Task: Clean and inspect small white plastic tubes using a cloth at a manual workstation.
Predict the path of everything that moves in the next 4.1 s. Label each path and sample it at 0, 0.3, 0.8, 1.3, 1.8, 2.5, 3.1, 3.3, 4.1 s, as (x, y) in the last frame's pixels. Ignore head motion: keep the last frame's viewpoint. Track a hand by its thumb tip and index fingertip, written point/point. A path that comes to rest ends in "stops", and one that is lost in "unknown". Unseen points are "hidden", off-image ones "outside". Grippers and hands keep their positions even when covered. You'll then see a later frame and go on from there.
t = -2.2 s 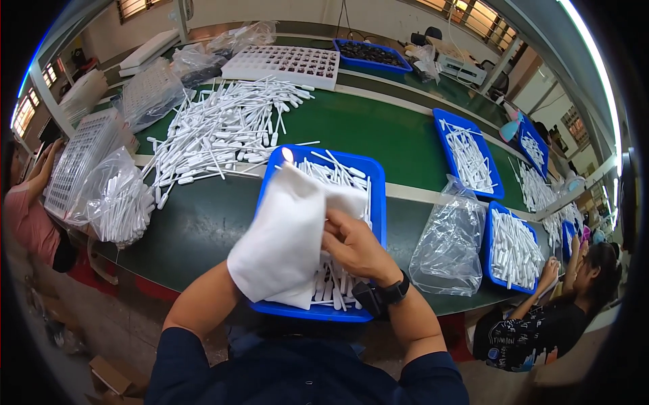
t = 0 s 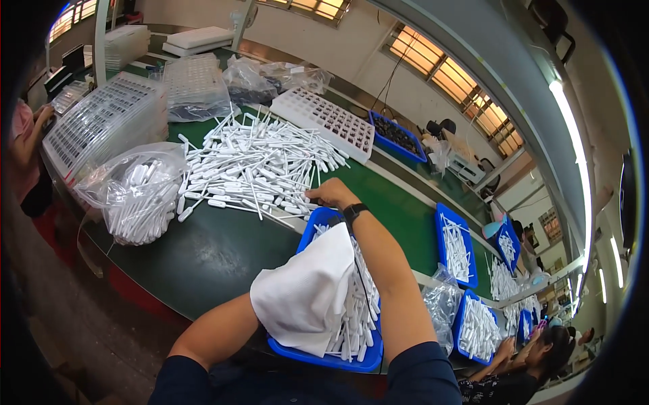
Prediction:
white cloth: (304, 292) (303, 291) (306, 293) (318, 290) (330, 278) (331, 290) (328, 304) stops
white plastic tube: hidden (312, 176) (351, 192) (388, 235) (381, 235) (367, 235) (383, 274) stops
left hand: (349, 293)/(349, 268) (344, 285)/(341, 258) (338, 287)/(338, 257) (360, 290)/(367, 267) (359, 265)/(359, 250) (374, 317)/(375, 293) (362, 311)/(372, 298) (358, 308)/(370, 294) (361, 309)/(376, 293)
right hand: (306, 195)/(320, 200) (306, 192)/(317, 192) (359, 207)/(363, 205) (385, 263)/(375, 265) (349, 287)/(338, 279) (357, 283)/(349, 276) (391, 269)/(376, 270) (393, 268)/(378, 270) (393, 263)/(380, 267)

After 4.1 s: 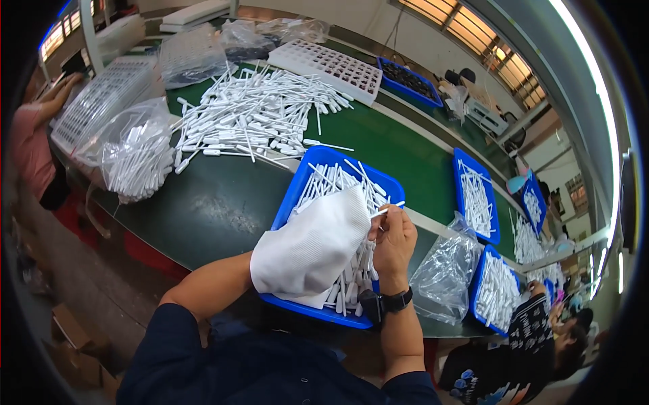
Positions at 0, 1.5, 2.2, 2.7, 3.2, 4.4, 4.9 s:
white cloth: (309, 248) (277, 224) (307, 223) (303, 224) (306, 221) (323, 241) (323, 230)
white plastic tube: (327, 145) (394, 154) (382, 174) (369, 185) (338, 222) (390, 214) (390, 206)
left hand: (348, 253)/(365, 235) (292, 225)/(282, 177) (299, 216)/(299, 162) (309, 201)/(315, 151) (336, 230)/(355, 192) (360, 262)/(382, 229) (344, 255)/(370, 210)
right hand: (395, 206)/(380, 210) (408, 164)/(398, 161) (374, 213)/(372, 217) (363, 223)/(356, 224) (333, 232)/(327, 235) (395, 204)/(373, 207) (395, 199)/(377, 199)

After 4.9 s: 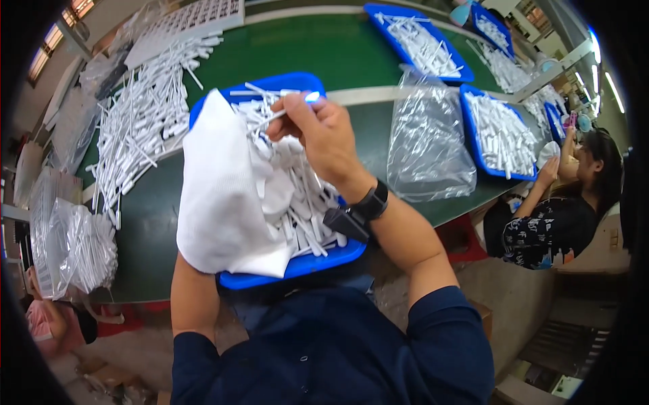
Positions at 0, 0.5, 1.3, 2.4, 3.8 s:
white cloth: (225, 192) (227, 199) (193, 204) (215, 228) (225, 213)
white plastic tube: (279, 113) (270, 121) (309, 220) hidden hidden
left hand: (274, 198)/(257, 135) (268, 205)/(248, 151) (241, 209)/(228, 167) (208, 193)/(234, 165) (234, 166)/(234, 136)
right hand: (290, 99)/(273, 112) (291, 95)/(270, 115) (310, 213)/(322, 207) (199, 63)/(203, 57) (267, 171)/(269, 170)

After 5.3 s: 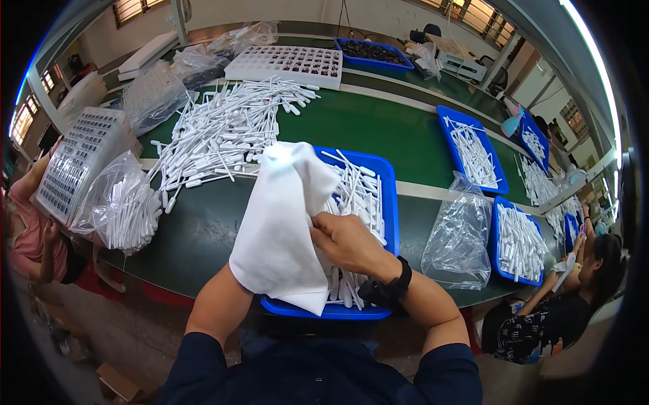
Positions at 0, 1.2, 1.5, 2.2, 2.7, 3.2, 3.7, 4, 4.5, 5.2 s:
white cloth: (281, 228) (288, 246) (291, 247) (289, 250) (285, 261) (262, 244) (302, 244) (305, 251) (298, 228) (284, 230)
white plastic tube: (307, 215) (355, 194) (360, 195) (370, 191) hidden hidden hidden hidden hidden hidden
white plastic tube: hidden hidden hidden hidden hidden (300, 122) (356, 180) (355, 185) (295, 151) (308, 222)
left hand: (318, 215)/(314, 205) (335, 235)/(330, 210) (343, 245)/(340, 213) (345, 259)/(340, 223) (309, 256)/(333, 221) (301, 223)/(324, 194) (338, 196)/(359, 189) (341, 207)/(353, 208) (332, 234)/(333, 201) (326, 228)/(326, 197)
right hand: (312, 234)/(311, 227) (385, 175)/(372, 188) (384, 175)/(373, 190) (387, 165)/(377, 174) (244, 160)/(259, 155) (318, 124)/(322, 126) (367, 166)/(369, 177) (354, 181)/(358, 193) (359, 195)/(356, 196) (311, 242)/(321, 243)

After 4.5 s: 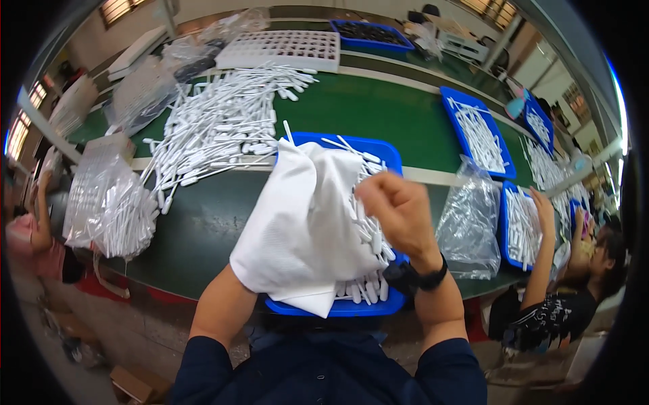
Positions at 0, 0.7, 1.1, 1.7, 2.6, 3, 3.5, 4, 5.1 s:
white cloth: (299, 225) (285, 225) (297, 237) (299, 233) (297, 229) (296, 232) (295, 238) (297, 249) (298, 262)
white plastic tube: (290, 140) (310, 214) (338, 151) (338, 142) (314, 163) (314, 164) (327, 139) (363, 171) hidden
left hand: (337, 229)/(336, 192) (330, 220)/(327, 187) (324, 215)/(328, 193) (328, 221)/(336, 197) (326, 212)/(329, 195) (335, 226)/(332, 193) (338, 227)/(345, 200) (346, 215)/(364, 192) (360, 269)/(358, 219)
right hand: (363, 184)/(360, 184) (315, 236)/(326, 235) (319, 226)/(315, 224) (319, 217)/(310, 215) (324, 210)/(316, 215) (324, 217)/(320, 223) (323, 227)/(316, 216) (355, 203)/(350, 189) (277, 144)/(277, 140)

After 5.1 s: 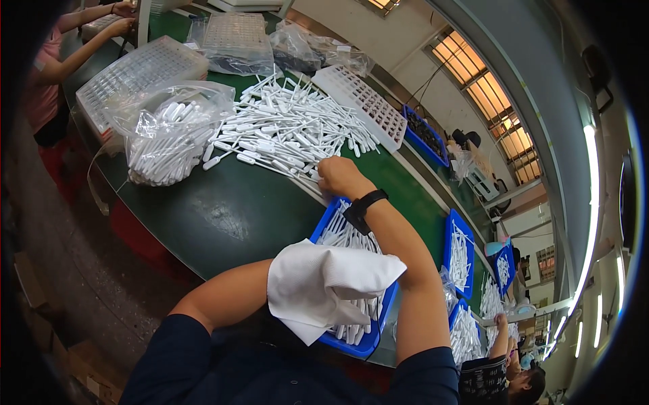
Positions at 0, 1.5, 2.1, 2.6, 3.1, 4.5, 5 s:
white cloth: (327, 287) (331, 257) (337, 260) (329, 259) (333, 261) (333, 267) (353, 263)
white plastic tube: hidden (368, 277) (369, 245) (365, 238) (360, 237) (408, 233) (391, 200)
left hand: (379, 310)/(389, 277) (356, 275)/(366, 258) (351, 273)/(360, 236) (350, 270)/(352, 236) (363, 273)/(375, 238) (368, 261)/(372, 230) (392, 250)/(394, 235)
right hand: (326, 180)/(327, 177) (360, 248)/(350, 249) (368, 249)/(358, 255) (367, 248)/(354, 253) (362, 251)/(352, 257) (407, 241)/(413, 234) (378, 253)/(377, 249)

